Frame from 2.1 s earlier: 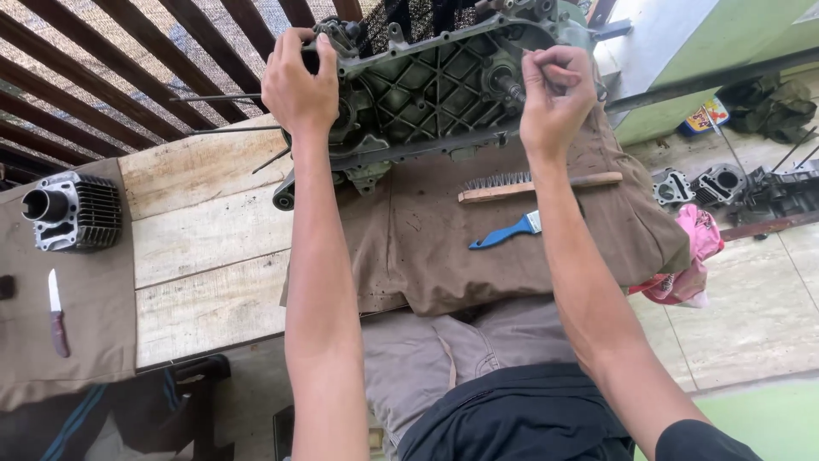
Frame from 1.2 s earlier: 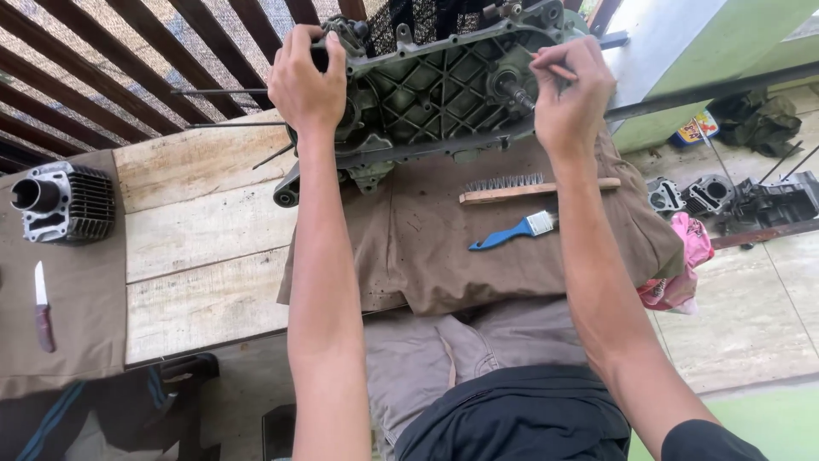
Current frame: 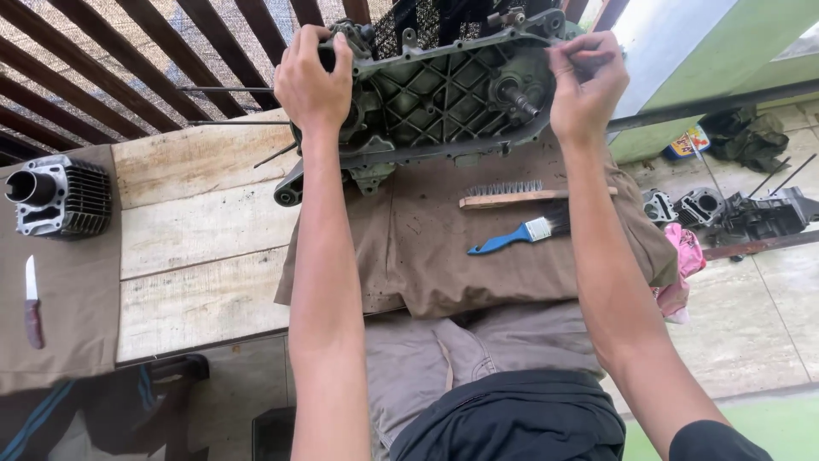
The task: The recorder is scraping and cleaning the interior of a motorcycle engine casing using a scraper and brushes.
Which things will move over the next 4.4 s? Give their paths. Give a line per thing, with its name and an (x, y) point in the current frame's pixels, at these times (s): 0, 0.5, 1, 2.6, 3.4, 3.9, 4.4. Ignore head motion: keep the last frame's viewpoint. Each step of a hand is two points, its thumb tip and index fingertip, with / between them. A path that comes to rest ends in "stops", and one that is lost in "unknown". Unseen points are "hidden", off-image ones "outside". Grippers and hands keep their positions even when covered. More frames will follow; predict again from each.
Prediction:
orange-handled scraper knife: (576, 54) (553, 58) (551, 50) (568, 27) (555, 46) (543, 47) (539, 53)
left hand: (334, 34)/(327, 37) (332, 36)/(322, 39) (327, 29)/(309, 47) (314, 2)/(290, 5) (345, 47)/(314, 25) (338, 51)/(325, 30) (345, 20)/outside
right hand: (549, 49)/(562, 50) (535, 53)/(544, 52) (592, 22)/(572, 47) (588, 22)/(588, 12) (551, 43)/(560, 41) (555, 53)/(563, 61) (549, 66)/(556, 65)

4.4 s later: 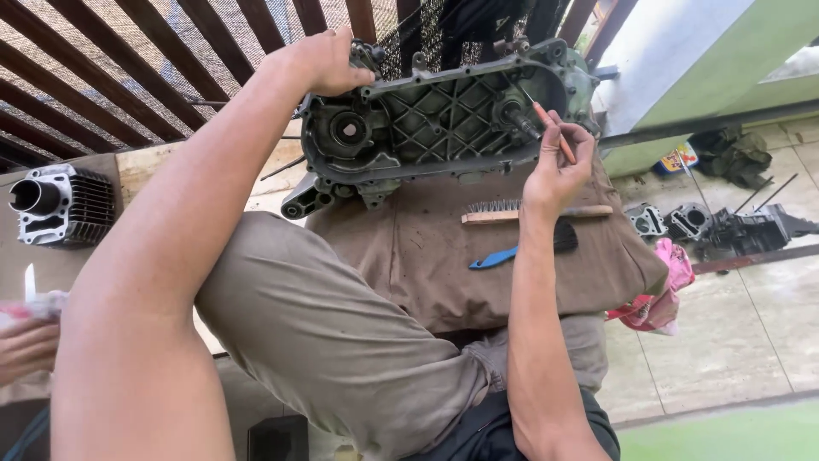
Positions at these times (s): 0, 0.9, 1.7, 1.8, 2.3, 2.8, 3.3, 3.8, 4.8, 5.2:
left hand: (369, 78)/(340, 42) (372, 96)/(331, 67) (368, 92)/(360, 52) (368, 93)/(361, 52) (362, 83)/(362, 59) (362, 84)/(362, 62) (363, 102)/(351, 74) (365, 88)/(348, 71) (359, 93)/(357, 66) (353, 88)/(359, 66)
right hand: (553, 129)/(559, 128) (560, 148)/(570, 121) (571, 143)/(579, 130) (571, 141)/(577, 127) (578, 142)/(571, 127) (569, 147)/(558, 124) (567, 144)/(568, 126) (566, 142)/(564, 129) (566, 140)/(570, 128) (563, 139)/(557, 121)

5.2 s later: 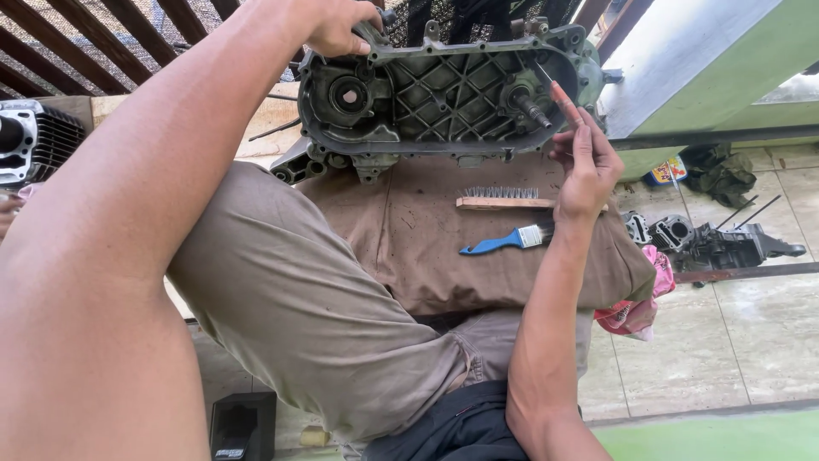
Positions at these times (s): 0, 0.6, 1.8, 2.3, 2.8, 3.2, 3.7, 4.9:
orange-handled scraper knife: (563, 99) (569, 99) (581, 102) (552, 102) (549, 98) (550, 102) (544, 103) (556, 107)
right hand: (584, 127)/(579, 108) (582, 127)/(586, 113) (611, 130)/(613, 121) (574, 133)/(584, 122) (561, 132)/(575, 116) (570, 132)/(584, 118) (560, 135)/(568, 121) (577, 143)/(586, 127)

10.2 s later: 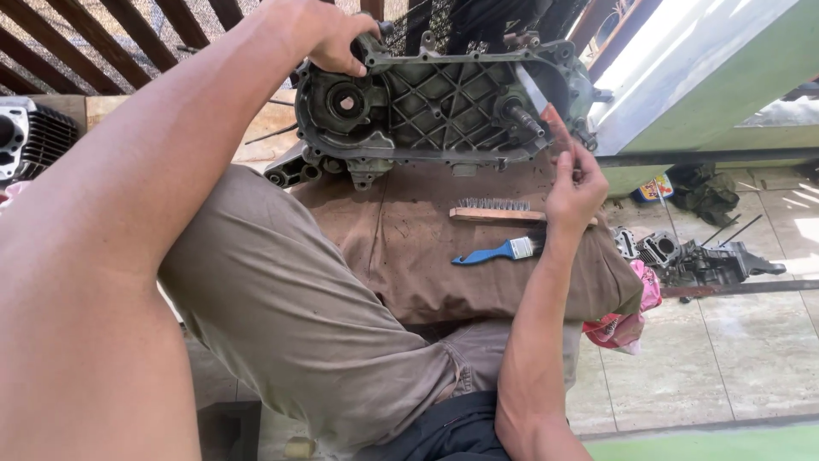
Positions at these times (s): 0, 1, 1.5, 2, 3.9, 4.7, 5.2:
orange-handled scraper knife: (548, 113) (566, 112) (551, 114) (549, 107) (552, 114) (549, 116) (553, 107)
right hand: (563, 154)/(566, 137) (584, 150)/(588, 133) (574, 148)/(573, 132) (567, 144)/(568, 128) (570, 146)/(566, 132) (575, 148)/(568, 136) (581, 141)/(573, 130)

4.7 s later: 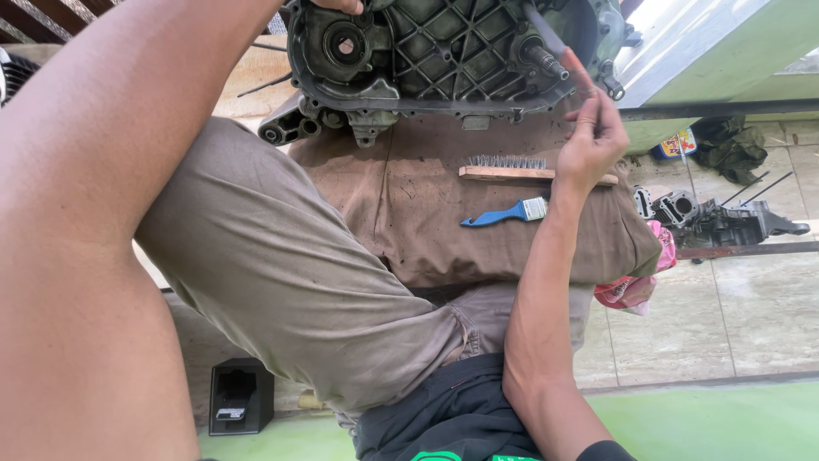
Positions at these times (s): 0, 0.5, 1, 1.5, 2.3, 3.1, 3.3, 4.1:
right hand: (596, 98)/(589, 85) (604, 91)/(596, 78) (595, 96)/(598, 79) (588, 99)/(591, 84) (588, 101)/(592, 81) (578, 112)/(578, 100) (594, 99)/(598, 82) (604, 96)/(606, 82)

